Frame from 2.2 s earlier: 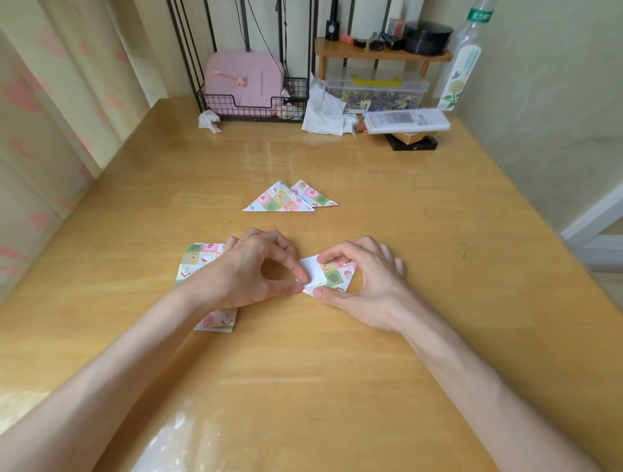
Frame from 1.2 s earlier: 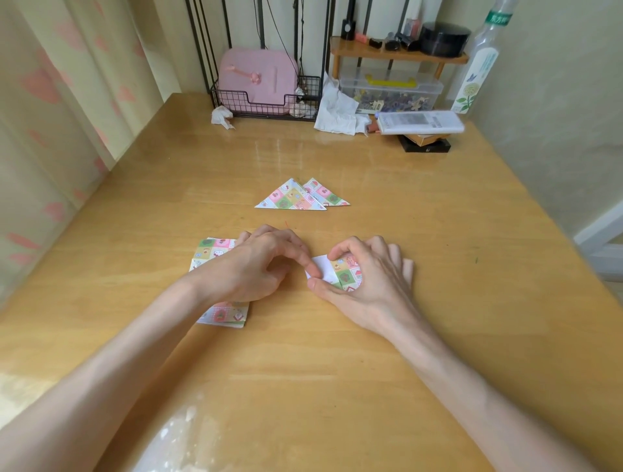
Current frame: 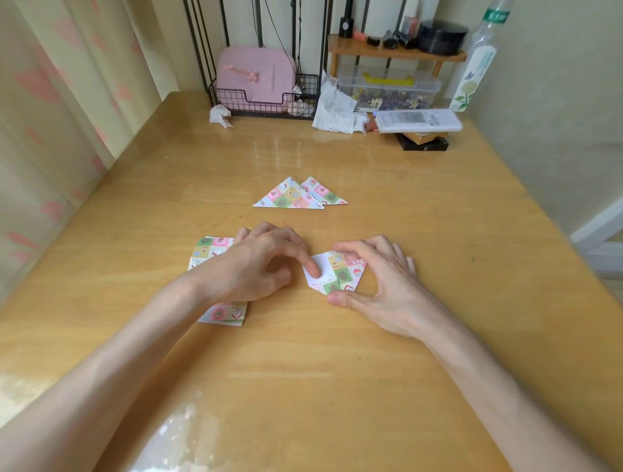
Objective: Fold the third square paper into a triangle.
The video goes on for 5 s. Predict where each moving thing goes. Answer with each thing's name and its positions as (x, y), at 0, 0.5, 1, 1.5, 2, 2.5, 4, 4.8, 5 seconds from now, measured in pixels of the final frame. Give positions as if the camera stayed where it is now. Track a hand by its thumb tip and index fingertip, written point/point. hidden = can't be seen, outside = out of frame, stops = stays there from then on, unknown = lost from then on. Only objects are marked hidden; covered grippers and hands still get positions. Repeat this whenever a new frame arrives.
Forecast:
pastel checkered origami paper: (336, 272) (336, 271) (332, 263) (336, 254) stops
left hand: (287, 271)/(322, 273) (296, 265)/(322, 265) (312, 281)/(328, 281) (316, 284)/(319, 284) (316, 280)/(319, 278) (319, 268)/(299, 271) (320, 266)/(301, 274) (325, 267)/(325, 255) (325, 267)/(329, 257)
right hand: (326, 298)/(332, 248) (347, 264)/(336, 259) (333, 274)/(338, 255) (368, 259)/(364, 237) (352, 290)/(355, 274) (354, 263)/(361, 271) (343, 265)/(362, 272) (342, 263)/(351, 258) (343, 266)/(347, 265)

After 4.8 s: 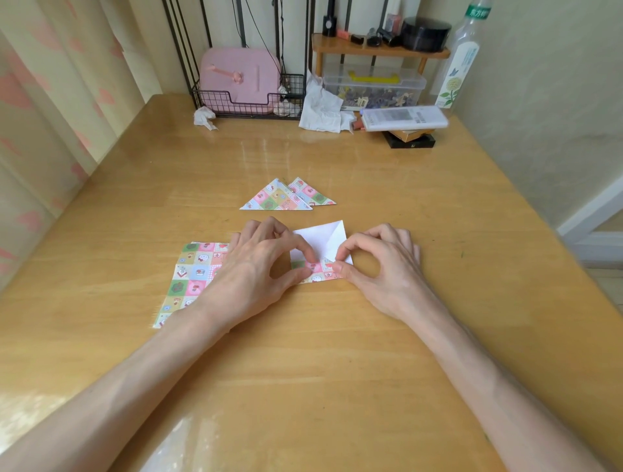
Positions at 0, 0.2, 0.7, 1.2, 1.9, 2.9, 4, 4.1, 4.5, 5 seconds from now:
left hand: (313, 270)/(314, 258) (313, 270)/(318, 260) (315, 270)/(316, 258) (301, 274)/(314, 258) (265, 255)/(313, 255) (310, 273)/(309, 258) (317, 274)/(309, 257) (317, 275)/(309, 258) (317, 276)/(304, 266) (326, 290)/(320, 268)
right hand: (332, 264)/(340, 259) (332, 267)/(337, 266) (316, 270)/(320, 271) (309, 273)/(317, 270) (289, 279)/(315, 271) (306, 274)/(317, 264) (332, 269)/(355, 254) (331, 269)/(353, 250) (333, 243)/(342, 245) (345, 245)/(339, 218)

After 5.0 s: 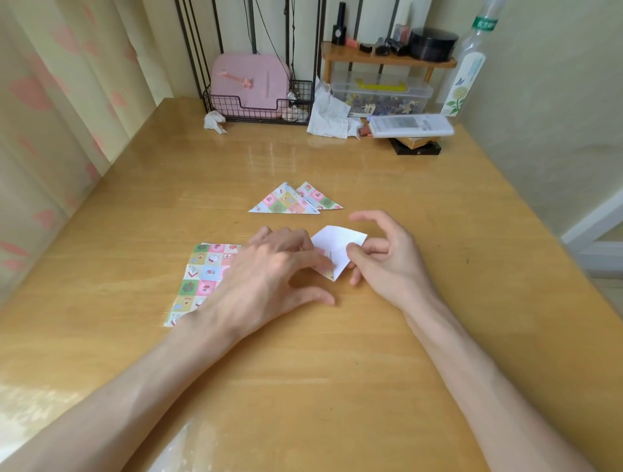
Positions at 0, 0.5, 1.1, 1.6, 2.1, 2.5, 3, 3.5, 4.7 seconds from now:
pastel checkered origami paper: (337, 250) (336, 255) (328, 279) (323, 279) (322, 281) (321, 281) (321, 281) (322, 278) (325, 278)
left hand: (334, 293)/(328, 271) (317, 271)/(326, 267) (306, 290)/(299, 289) (309, 276)/(285, 284) (308, 273)/(281, 283) (312, 272)/(277, 281) (311, 279)/(321, 262) (302, 279)/(322, 264) (300, 288)/(323, 262)
right hand: (353, 249)/(347, 223) (347, 271)/(343, 262) (330, 267)/(350, 283) (320, 266)/(326, 255) (319, 267)/(329, 257) (320, 267)/(326, 264) (313, 272)/(327, 267) (307, 280)/(324, 265) (299, 286)/(322, 262)

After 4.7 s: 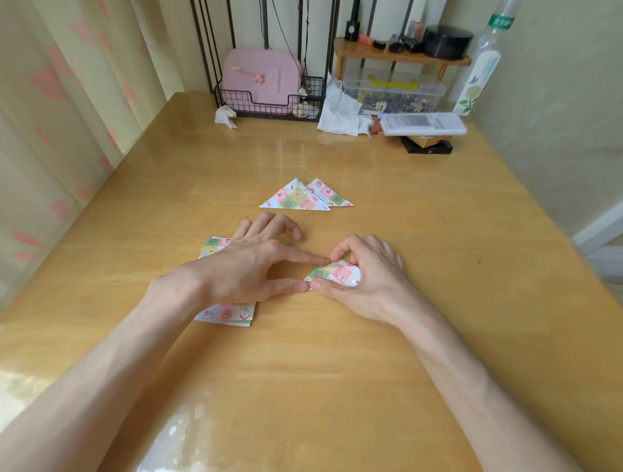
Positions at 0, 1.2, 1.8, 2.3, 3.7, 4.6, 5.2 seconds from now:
pastel checkered origami paper: (336, 274) (334, 274) (335, 274) (335, 275) (331, 265) (330, 241) (333, 242)
left hand: (311, 284)/(334, 259) (309, 286)/(324, 273) (308, 286)/(324, 272) (306, 287)/(324, 269) (322, 281)/(319, 244) (331, 254)/(322, 269) (331, 258)/(322, 272)
right hand: (310, 282)/(333, 259) (316, 277)/(332, 256) (330, 279)/(366, 225) (345, 281)/(376, 222) (342, 266)/(345, 253) (331, 253)/(332, 259) (329, 257)/(332, 264)

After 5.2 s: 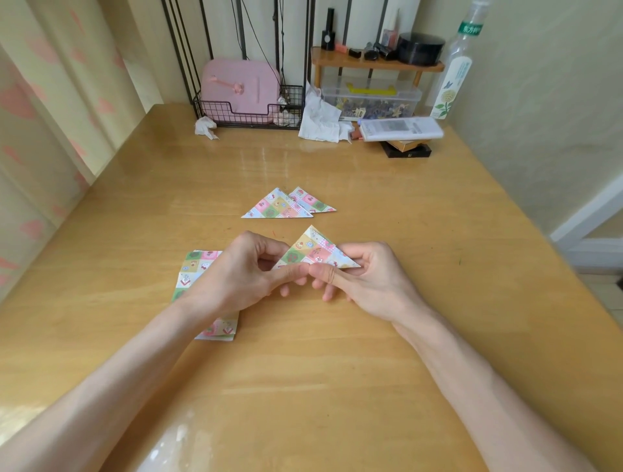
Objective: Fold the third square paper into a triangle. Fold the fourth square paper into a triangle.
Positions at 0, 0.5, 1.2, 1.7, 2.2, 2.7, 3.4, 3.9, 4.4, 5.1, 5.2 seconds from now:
pastel checkered origami paper: (313, 251) (310, 243) (307, 237) (306, 235) (297, 203) (300, 208) stops
pastel checkered origami paper: (196, 272) (196, 272) (196, 272) (196, 272) (196, 272) (196, 272) (202, 297) (205, 293) (233, 260) (328, 275) (327, 275)
left hand: (312, 266)/(304, 281) (302, 255)/(296, 269) (286, 250)/(285, 256) (283, 246)/(283, 251) (229, 206)/(236, 209) (225, 213)/(223, 206) (219, 211)/(219, 206) (221, 212)/(221, 208) (216, 196)/(226, 200) (284, 273)/(295, 272) (280, 272)/(294, 271)
right hand: (310, 265)/(314, 272) (325, 249)/(324, 265) (333, 242)/(330, 251) (333, 242)/(333, 247) (319, 207)/(322, 206) (320, 214)/(318, 211) (219, 271)/(238, 246) (228, 262)/(243, 253) (268, 230)/(273, 231) (363, 289)/(349, 275) (360, 290)/(349, 282)

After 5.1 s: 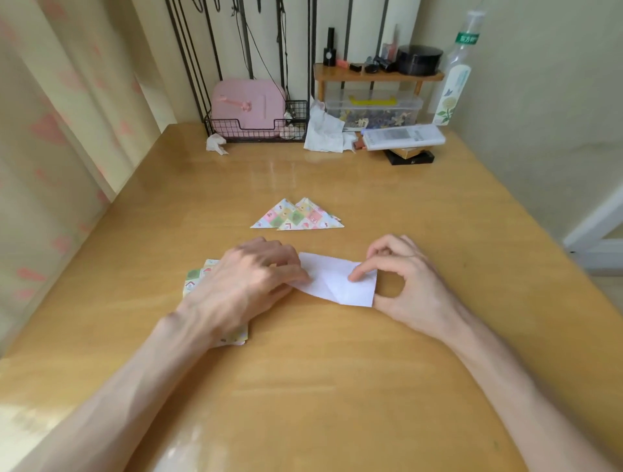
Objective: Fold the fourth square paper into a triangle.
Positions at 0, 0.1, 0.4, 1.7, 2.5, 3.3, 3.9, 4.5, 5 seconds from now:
left hand: (291, 279)/(302, 278) (288, 279)/(301, 277) (279, 272)/(287, 270) (339, 295)/(335, 273) (329, 286)/(335, 286) (333, 286)/(333, 287) (332, 291)/(335, 289) (332, 290)/(336, 286) (340, 276)/(329, 286)
right hand: (368, 294)/(353, 280) (366, 295)/(354, 286) (368, 302)/(354, 297) (358, 283)/(356, 285) (349, 278)/(350, 283) stops

